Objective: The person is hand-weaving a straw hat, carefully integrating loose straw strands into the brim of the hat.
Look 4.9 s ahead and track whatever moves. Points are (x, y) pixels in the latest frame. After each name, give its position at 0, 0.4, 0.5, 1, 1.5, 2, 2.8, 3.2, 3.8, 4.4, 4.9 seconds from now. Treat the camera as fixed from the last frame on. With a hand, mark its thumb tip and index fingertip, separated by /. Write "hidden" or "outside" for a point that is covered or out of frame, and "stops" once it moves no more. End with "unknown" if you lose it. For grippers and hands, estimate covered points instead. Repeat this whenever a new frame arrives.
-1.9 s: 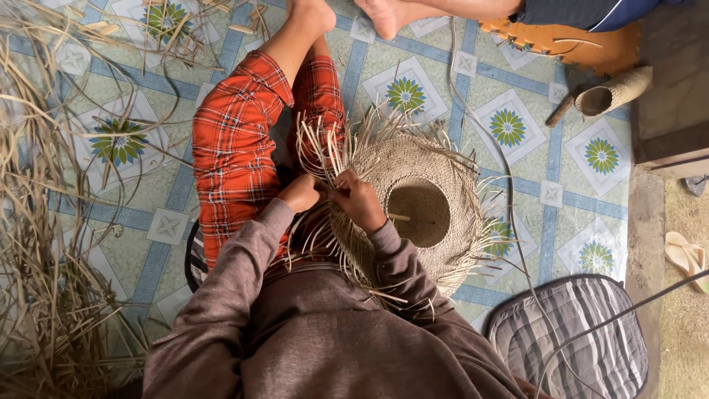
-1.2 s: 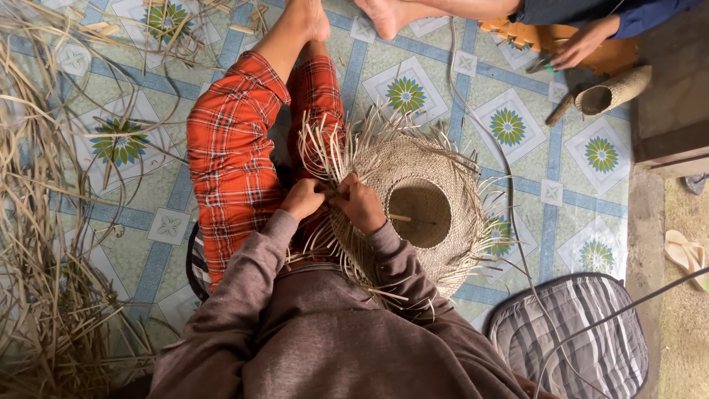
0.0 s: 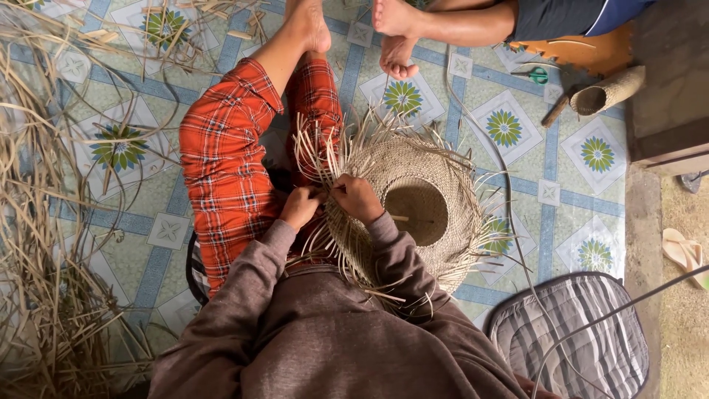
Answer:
left hand: (324, 195)/(322, 196) (326, 195)/(325, 196) (327, 194)/(326, 195) (325, 194)/(325, 197) (322, 198)/(324, 199) (322, 209)/(323, 206) (329, 205)/(323, 194) (326, 211)/(324, 205) (328, 217)/(328, 210) (323, 210)/(323, 210) (329, 185)/(327, 184)
right hand: (335, 190)/(334, 188) (335, 188)/(335, 185) (335, 187)/(334, 184) (333, 187)/(334, 184) (333, 190)/(334, 187) (343, 195)/(347, 189) (335, 200)/(351, 177) (328, 212)/(332, 201) (335, 212)/(333, 190) (331, 207)/(331, 197) (339, 178)/(343, 176)

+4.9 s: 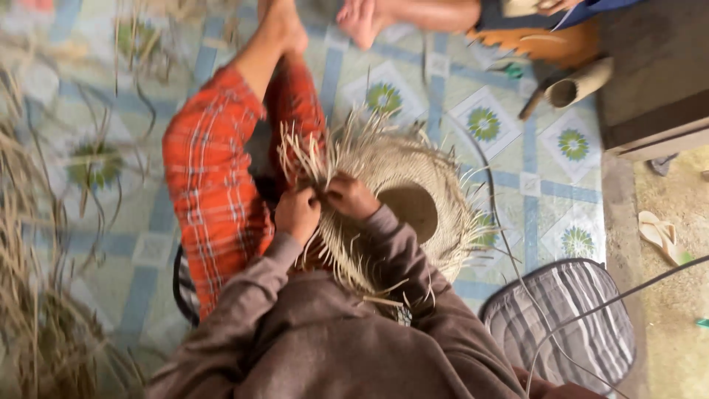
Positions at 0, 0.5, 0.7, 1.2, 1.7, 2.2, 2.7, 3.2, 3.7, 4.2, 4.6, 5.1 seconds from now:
left hand: (314, 202)/(313, 200) (319, 195)/(318, 193) (320, 195)/(319, 192) (319, 191)/(319, 193) (322, 193)/(319, 191) (323, 192)/(324, 188) (319, 193)/(319, 194) (322, 195)/(315, 193) (319, 192)/(318, 193) (325, 192)/(318, 192) (320, 192)/(315, 190) (320, 195)/(313, 191)
right hand: (325, 193)/(328, 192) (327, 197)/(325, 197) (329, 199)/(326, 199) (327, 196)/(326, 192) (323, 183)/(326, 181) (325, 179)/(331, 173) (325, 202)/(326, 199) (323, 183)/(326, 179) (327, 195)/(331, 193) (331, 199)/(329, 198) (333, 188)/(330, 183) (332, 187)/(328, 182)

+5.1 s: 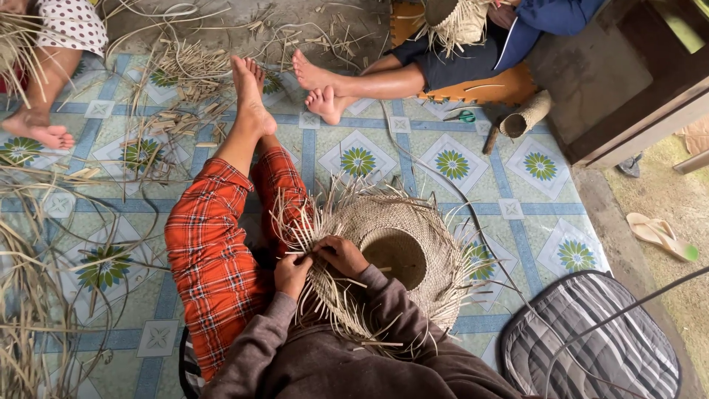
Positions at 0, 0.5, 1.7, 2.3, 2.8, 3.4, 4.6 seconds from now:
woven straw hat: (387, 262) (387, 263) (380, 279) (372, 279) stops
left hand: (313, 260)/(307, 259) (314, 262)/(307, 261) (323, 281)/(310, 285) (312, 295)/(314, 291) stops
right hand: (319, 249)/(315, 245) (312, 259)/(314, 249) (298, 311)/(298, 313) (311, 299)/(321, 293) (313, 296)/(320, 292) (314, 292)/(321, 293) (323, 267)/(320, 267)

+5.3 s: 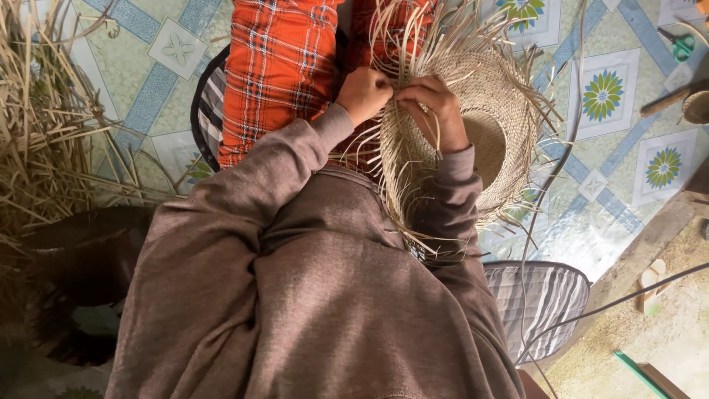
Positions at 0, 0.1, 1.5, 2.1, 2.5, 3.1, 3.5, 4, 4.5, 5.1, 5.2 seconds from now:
left hand: (385, 93)/(392, 94) (388, 92)/(393, 94) (398, 94)/(394, 98) (406, 95)/(405, 93) (406, 101)/(409, 92) (408, 89)/(399, 91) (383, 93)/(381, 93) (382, 91)/(382, 96) (384, 95)/(387, 97) (400, 83)/(401, 87) (399, 88)/(398, 89)
right hand: (398, 102)/(396, 97) (399, 100)/(398, 97) (405, 96)/(411, 100) (413, 102)/(416, 102) (406, 104)/(412, 90) (407, 92)/(417, 85) (405, 101)/(402, 100) (406, 100)/(406, 101) (407, 88)/(414, 87) (410, 92)/(411, 77) (410, 88)/(411, 76)

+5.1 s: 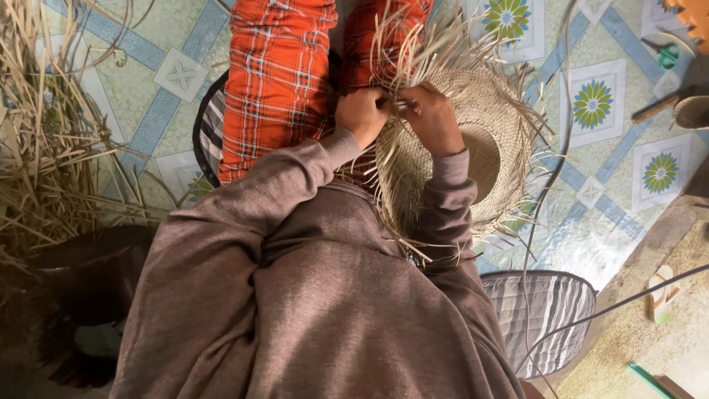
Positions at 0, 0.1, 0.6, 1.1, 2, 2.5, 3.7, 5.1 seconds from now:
woven straw hat: (455, 156) (452, 161) (460, 169) (458, 174) (459, 175) (453, 175) (454, 174) (459, 174)
left hand: (389, 104)/(389, 107) (388, 108)/(387, 109) (392, 104)/(392, 104) (394, 99)/(388, 109) (393, 109)/(389, 103) (389, 120)/(386, 118) (384, 119)/(385, 121) (393, 118)/(387, 117)
right hand: (398, 111)/(398, 97) (398, 108)/(398, 97) (396, 106)/(401, 104) (401, 118)/(393, 114) (404, 116)/(405, 112) (407, 111)/(405, 110) (400, 124)/(404, 126) (393, 120)/(406, 102)

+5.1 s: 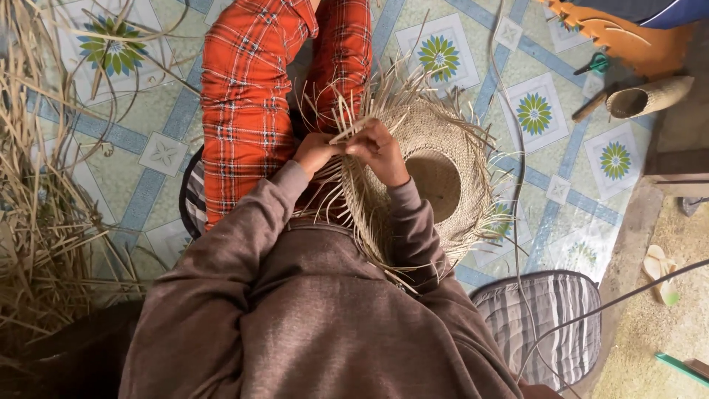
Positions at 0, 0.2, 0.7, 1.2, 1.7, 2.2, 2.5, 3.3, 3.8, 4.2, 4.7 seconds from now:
left hand: (351, 147)/(347, 148) (338, 150)/(337, 149) (343, 158)/(347, 153) (315, 156)/(337, 149) (334, 154)/(332, 156) (335, 143)/(333, 141) (339, 154)/(337, 148) (330, 158)/(338, 154) (339, 162)/(336, 160) (339, 161)/(335, 161) (340, 160)/(344, 156)
right hand: (345, 146)/(353, 129) (343, 160)/(350, 152) (359, 153)/(359, 153) (348, 153)/(347, 163) (347, 149)/(350, 167) (339, 151)/(351, 154) (343, 157)/(349, 158) (342, 157)/(354, 167) (339, 168)/(349, 162) (341, 166)/(349, 164) (358, 148)/(356, 162)

